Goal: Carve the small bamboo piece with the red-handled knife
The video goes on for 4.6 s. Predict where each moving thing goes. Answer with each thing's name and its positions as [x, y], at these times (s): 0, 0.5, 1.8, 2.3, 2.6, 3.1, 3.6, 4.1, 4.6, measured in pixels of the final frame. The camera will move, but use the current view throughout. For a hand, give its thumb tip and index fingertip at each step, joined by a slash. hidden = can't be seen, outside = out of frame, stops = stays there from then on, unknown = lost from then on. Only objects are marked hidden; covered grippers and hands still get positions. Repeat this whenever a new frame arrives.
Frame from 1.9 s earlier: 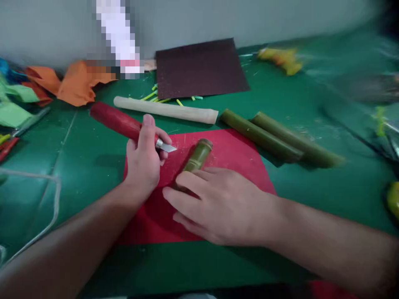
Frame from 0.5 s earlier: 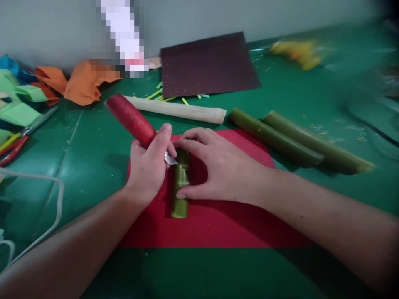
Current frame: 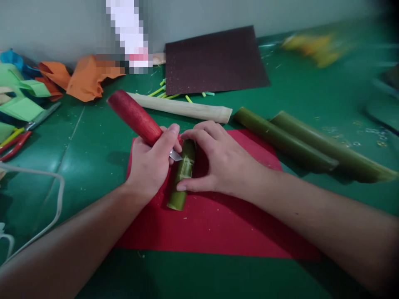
red-handled carving knife: [144, 125] [145, 122] [143, 126] [147, 124] [147, 128] [148, 131] [136, 127] [140, 131] [137, 136]
left hand: [176, 123]/[176, 148] [179, 121]/[178, 148] [187, 136]/[185, 156] [185, 143]/[186, 160] [186, 148]/[185, 167] [186, 156]/[184, 177] [183, 135]/[184, 157] [191, 139]/[190, 158] [192, 144]/[191, 159]
right hand: [176, 192]/[180, 137] [173, 192]/[181, 143] [186, 188]/[183, 155] [187, 194]/[184, 154] [186, 191]/[185, 157] [186, 191]/[184, 157] stops

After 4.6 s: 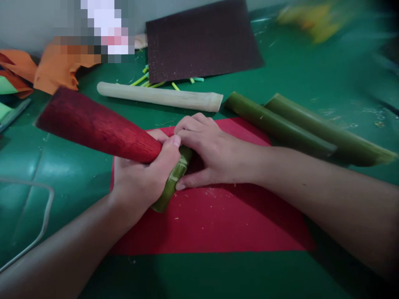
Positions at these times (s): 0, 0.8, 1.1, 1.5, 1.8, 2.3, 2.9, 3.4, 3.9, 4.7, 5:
red-handled carving knife: [110, 133] [129, 120] [129, 119] [115, 126] [111, 129] [110, 132] [119, 122] [112, 125] [112, 125] [109, 129] [114, 127]
left hand: [177, 138]/[178, 155] [172, 150]/[172, 171] [172, 148]/[169, 170] [170, 143]/[169, 168] [176, 134]/[178, 155] [174, 132]/[176, 155] [174, 140]/[166, 172] [173, 139]/[169, 169] [175, 140]/[169, 169] [174, 142]/[168, 171] [179, 144]/[168, 172]

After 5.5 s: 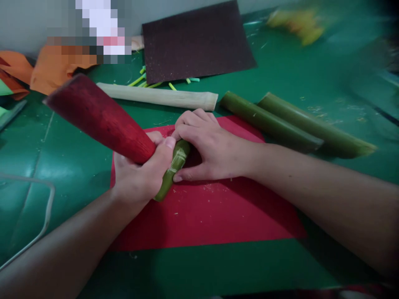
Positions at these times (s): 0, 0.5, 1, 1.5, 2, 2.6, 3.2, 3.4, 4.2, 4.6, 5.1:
red-handled carving knife: [111, 125] [109, 123] [108, 126] [110, 124] [113, 124] [112, 127] [117, 117] [105, 121] [114, 121] [126, 112] [110, 119]
left hand: [174, 137]/[168, 165] [172, 131]/[168, 161] [173, 134]/[168, 162] [181, 130]/[171, 153] [184, 126]/[173, 148] [178, 125]/[174, 147] [182, 129]/[168, 164] [181, 118]/[171, 155] [181, 119]/[174, 145] [179, 129]/[169, 161] [176, 116]/[171, 146]

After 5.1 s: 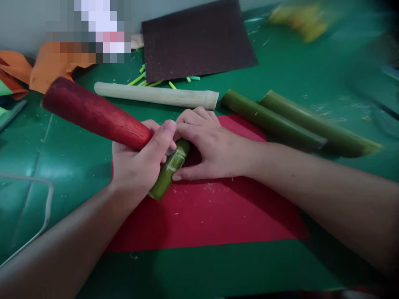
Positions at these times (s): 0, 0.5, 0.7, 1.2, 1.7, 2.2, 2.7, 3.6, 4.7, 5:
red-handled carving knife: [108, 119] [121, 110] [127, 108] [117, 116] [117, 114] [104, 111] [46, 97] [92, 119] [114, 101] [114, 101]
small notched green bamboo piece: [171, 167] [171, 168] [172, 167] [172, 166] [171, 166] [170, 167] [170, 158] [173, 156] stops
left hand: [177, 115]/[171, 146] [178, 123]/[170, 157] [176, 126]/[166, 161] [183, 117]/[173, 145] [177, 120]/[172, 152] [159, 113]/[162, 152] [131, 100]/[143, 134] [159, 116]/[159, 145] [165, 111]/[153, 145] [167, 110]/[155, 144]
right hand: [171, 179]/[173, 146] [172, 177]/[172, 145] [172, 177]/[173, 145] [172, 177]/[175, 148] [172, 177]/[174, 146] [173, 180]/[172, 147] [174, 167]/[177, 151] [178, 165]/[176, 150] [173, 163]/[175, 153] [173, 162]/[172, 152]

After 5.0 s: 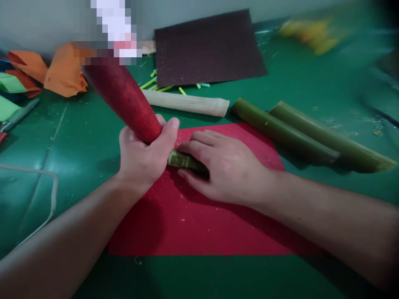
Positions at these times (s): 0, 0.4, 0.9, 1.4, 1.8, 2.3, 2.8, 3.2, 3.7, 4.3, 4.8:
red-handled carving knife: [130, 105] [134, 110] [130, 110] [129, 111] [130, 110] [130, 110] [130, 114] [133, 111] [123, 115] [132, 113] [140, 116]
left hand: [180, 116]/[166, 148] [177, 122]/[165, 152] [177, 119]/[166, 149] [174, 125]/[166, 153] [177, 124]/[166, 152] [177, 123]/[162, 153] [180, 118]/[170, 143] [178, 126]/[165, 154] [176, 119]/[168, 144] [185, 124]/[165, 156] [183, 131]/[172, 153]

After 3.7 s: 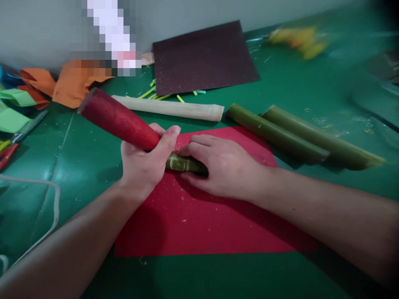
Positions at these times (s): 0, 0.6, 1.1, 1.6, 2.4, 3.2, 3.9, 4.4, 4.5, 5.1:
red-handled carving knife: [127, 125] [135, 123] [142, 125] [130, 124] [132, 123] [136, 120] [134, 122] [132, 123] [130, 129] [119, 139]
left hand: [175, 127]/[168, 150] [183, 131]/[166, 161] [181, 137]/[172, 158] [181, 128]/[171, 158] [179, 127]/[173, 153] [183, 125]/[171, 153] [181, 127]/[171, 156] [178, 127]/[171, 155] [178, 128]/[171, 153] [175, 129]/[171, 152]

